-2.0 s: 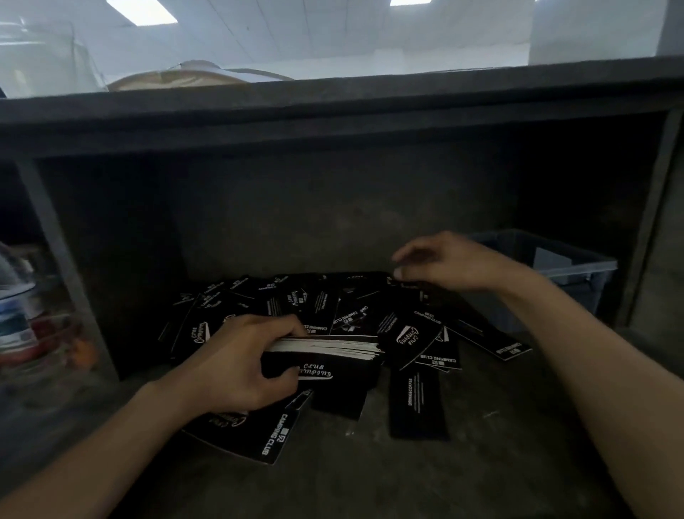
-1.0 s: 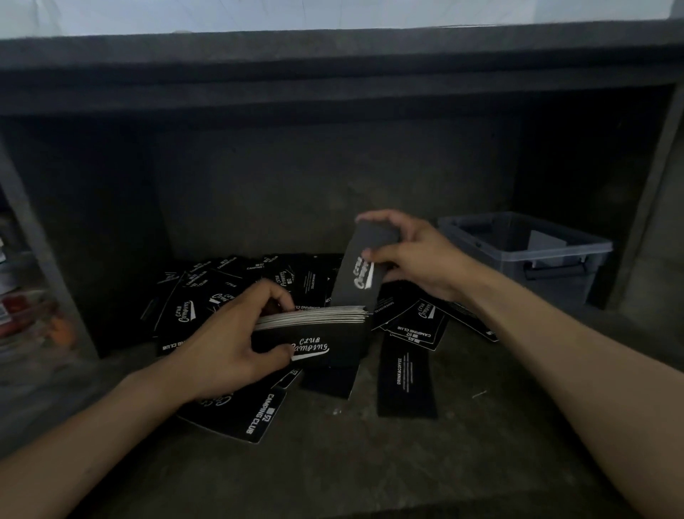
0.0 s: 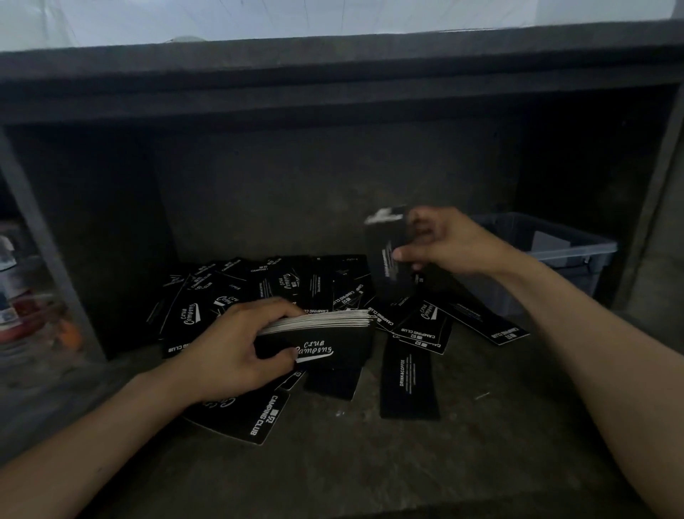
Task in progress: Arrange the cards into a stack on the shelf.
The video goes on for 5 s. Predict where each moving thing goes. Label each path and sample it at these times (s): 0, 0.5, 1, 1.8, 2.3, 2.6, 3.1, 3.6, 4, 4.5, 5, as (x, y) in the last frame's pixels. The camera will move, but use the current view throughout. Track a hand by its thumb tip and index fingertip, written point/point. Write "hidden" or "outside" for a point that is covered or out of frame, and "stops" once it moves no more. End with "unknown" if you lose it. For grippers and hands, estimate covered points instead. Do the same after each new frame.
black card: (389, 254) (332, 306) hidden hidden hidden hidden hidden hidden hidden hidden hidden
black card: (481, 318) (481, 318) (481, 318) (481, 318) (430, 304) (397, 282) hidden hidden hidden hidden hidden
black card: hidden hidden hidden hidden hidden hidden (406, 318) (420, 320) (355, 299) hidden hidden
black card: hidden hidden hidden hidden hidden hidden hidden hidden (421, 336) (417, 336) (411, 263)
left hand: (300, 350)/(313, 323) (299, 349)/(312, 280) (299, 347)/(321, 303) (301, 353)/(318, 306) (301, 352)/(315, 319) (302, 352)/(313, 316) (300, 350)/(319, 305) (300, 351)/(319, 315) (300, 352)/(309, 303) (301, 350)/(316, 311) (302, 353)/(312, 314)
right hand: (396, 259)/(393, 232) (371, 290)/(358, 301) (408, 319)/(386, 295) (416, 295)/(429, 287) (387, 288)/(377, 252) (379, 254)/(378, 234) (368, 278)/(366, 272) (421, 292)/(411, 278) (387, 287)/(376, 277) (444, 349)/(401, 326) (419, 254)/(405, 249)

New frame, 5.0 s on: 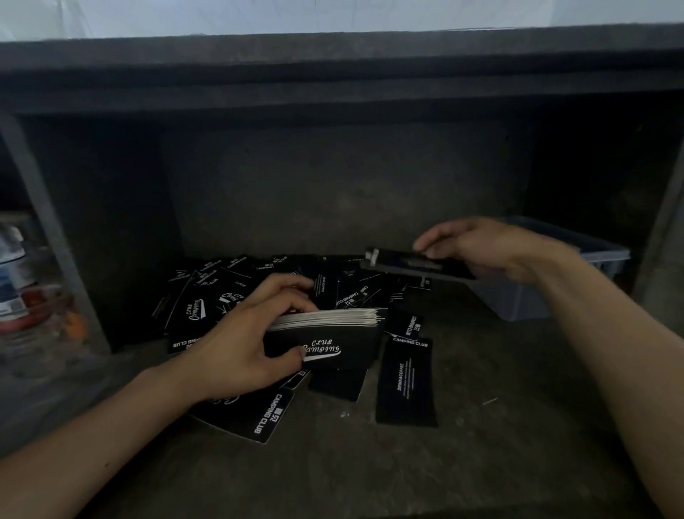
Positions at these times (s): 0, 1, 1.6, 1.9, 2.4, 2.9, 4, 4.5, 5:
black card: hidden (378, 285) (391, 277) (388, 275) hidden hidden hidden hidden hidden
left hand: (308, 352)/(319, 313) (305, 352)/(313, 324) (304, 353)/(313, 329) (305, 353)/(314, 310) (307, 351)/(310, 329) (309, 351)/(318, 285) (309, 351)/(320, 290) (309, 350)/(320, 320) (309, 350)/(320, 319)
right hand: (427, 256)/(413, 250) (396, 289)/(375, 279) (404, 269)/(391, 263) (398, 259)/(393, 248) (386, 305)/(372, 275) (362, 297)/(345, 298) (369, 281)/(351, 281) (389, 287)/(391, 282) (391, 294)/(394, 275)

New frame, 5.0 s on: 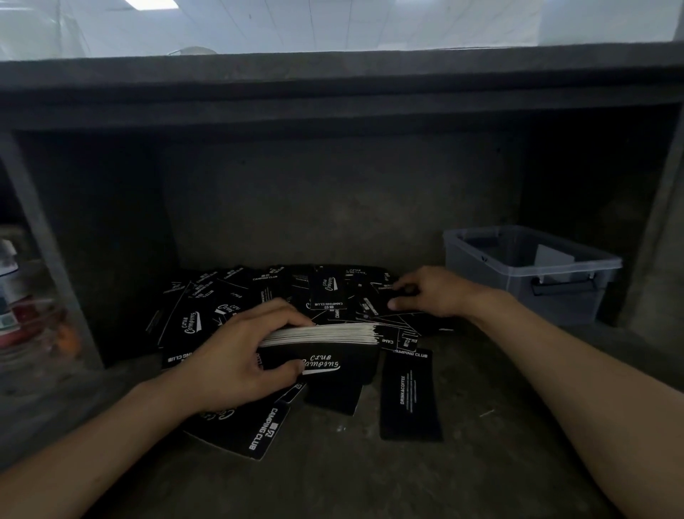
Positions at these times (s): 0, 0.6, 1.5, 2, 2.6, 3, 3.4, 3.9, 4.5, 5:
black card: (398, 300) (318, 318) hidden hidden hidden hidden hidden hidden hidden hidden
black card: hidden hidden hidden (377, 301) (343, 303) (357, 310) hidden hidden hidden hidden
black card: hidden hidden hidden hidden hidden hidden hidden hidden (377, 292) (359, 315)
left hand: (305, 363)/(316, 331) (305, 364)/(313, 299) (306, 365)/(313, 293) (307, 364)/(312, 333) (305, 368)/(304, 281) (305, 369)/(304, 278) (305, 366)/(304, 334) (306, 368)/(315, 331) (307, 366)/(311, 340) (306, 368)/(302, 280)
right hand: (388, 304)/(390, 285) (339, 296)/(326, 300) (346, 311)/(334, 315) (397, 305)/(388, 296) (360, 315)/(353, 296) (363, 307)/(354, 306) (383, 307)/(346, 293) (378, 307)/(357, 295) (362, 297)/(364, 287) (354, 308)/(352, 294)

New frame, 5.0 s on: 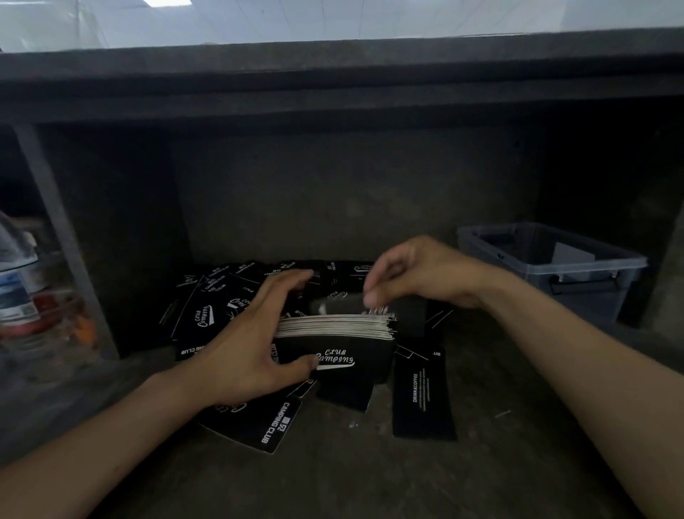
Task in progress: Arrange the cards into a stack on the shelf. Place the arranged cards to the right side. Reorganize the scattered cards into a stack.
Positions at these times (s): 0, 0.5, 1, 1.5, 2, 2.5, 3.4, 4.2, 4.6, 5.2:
stack of black cards: (335, 348) (335, 350) (338, 348) (338, 349) (336, 348) (337, 347) (340, 336) (582, 345) (616, 346) (616, 346)
pile of loose black cards: (301, 294) (301, 294) (301, 294) (301, 294) (301, 294) (301, 294) (301, 294) (301, 294) (301, 294) (296, 312)
black card: hidden hidden hidden hidden (433, 328) (394, 303) hidden hidden hidden hidden
left hand: (319, 364)/(315, 274) (318, 363)/(333, 317) (320, 363)/(319, 335) (320, 361)/(324, 327) (322, 364)/(334, 302) (321, 364)/(324, 308) (324, 359)/(326, 321) (608, 339)/(569, 331) (422, 326)/(406, 313) (313, 326)/(293, 285)
right hand: (367, 304)/(365, 290) (394, 302)/(388, 284) (383, 293)/(346, 278) (373, 311)/(374, 289) (394, 308)/(379, 298) (404, 295)/(394, 283) (371, 359)/(374, 309) (653, 329)/(675, 300) (519, 300)/(507, 284) (321, 334)/(330, 286)

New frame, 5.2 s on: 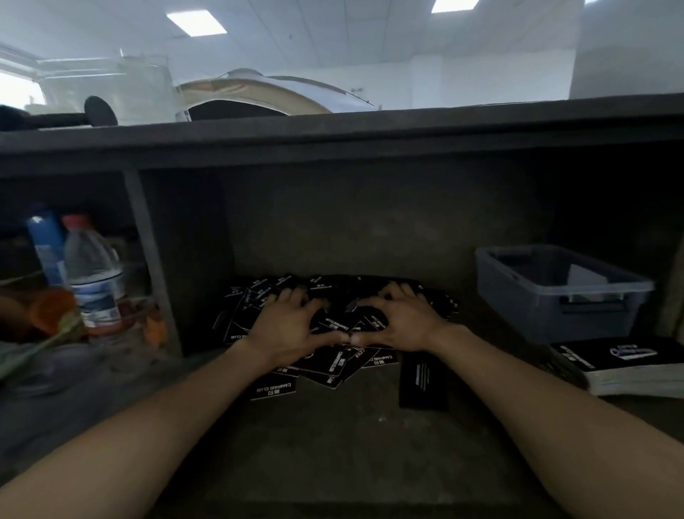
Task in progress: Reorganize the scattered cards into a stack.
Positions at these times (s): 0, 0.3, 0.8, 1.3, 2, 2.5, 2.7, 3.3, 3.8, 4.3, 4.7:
thin stack of black cards: hidden hidden hidden (383, 329) (338, 340) (353, 333) (355, 359) (354, 342) (352, 346) stops
left hand: (346, 334)/(325, 298) (335, 318)/(326, 286) (328, 375)/(321, 308) (338, 337)/(343, 308) (315, 346)/(319, 346) (340, 332)/(328, 300) (340, 353)/(340, 332) (342, 347)/(335, 328) (348, 357)/(351, 346) (343, 357)/(347, 342) (342, 357)/(343, 345)
right hand: (352, 342)/(358, 300) (391, 358)/(379, 299) (375, 360)/(385, 303) (391, 349)/(389, 316) (374, 321)/(370, 299) (368, 309)/(366, 315) (379, 300)/(376, 298) (392, 311)/(386, 303) (423, 330)/(411, 307) (414, 335)/(405, 313) (446, 356)/(427, 331)

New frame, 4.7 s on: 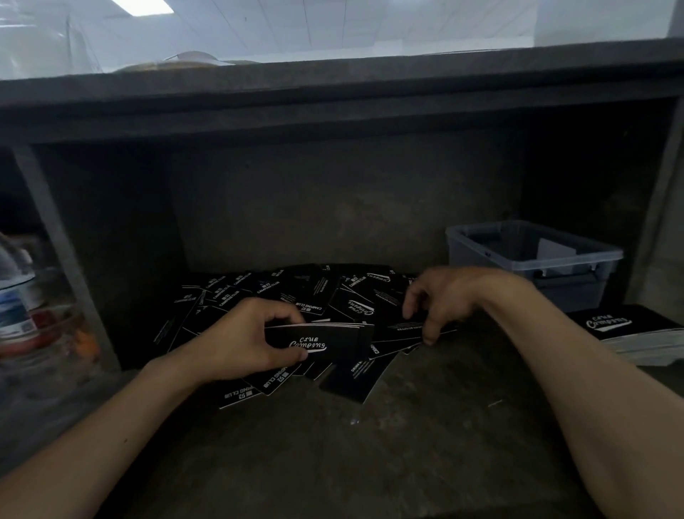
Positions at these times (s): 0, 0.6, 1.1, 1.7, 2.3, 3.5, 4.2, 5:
thin stack of black cards: (316, 342) (322, 342) (330, 338) (334, 339) (327, 339) (331, 334) stops
black card: (404, 330) (372, 298) hidden hidden hidden hidden hidden hidden
black card: hidden hidden hidden hidden (375, 288) (349, 284) hidden hidden
left hand: (308, 354)/(308, 342) (312, 354)/(312, 300) (313, 344)/(325, 321) (316, 347)/(324, 332) (314, 350)/(314, 339) (310, 341)/(305, 319) (315, 349)/(332, 318) (314, 346)/(322, 323)
right hand: (423, 343)/(401, 318) (385, 284)/(382, 293) (408, 343)/(407, 321) (381, 305)/(387, 293) (378, 294)/(385, 291) (372, 264)/(363, 261) (397, 303)/(405, 298) (400, 276)/(388, 267)

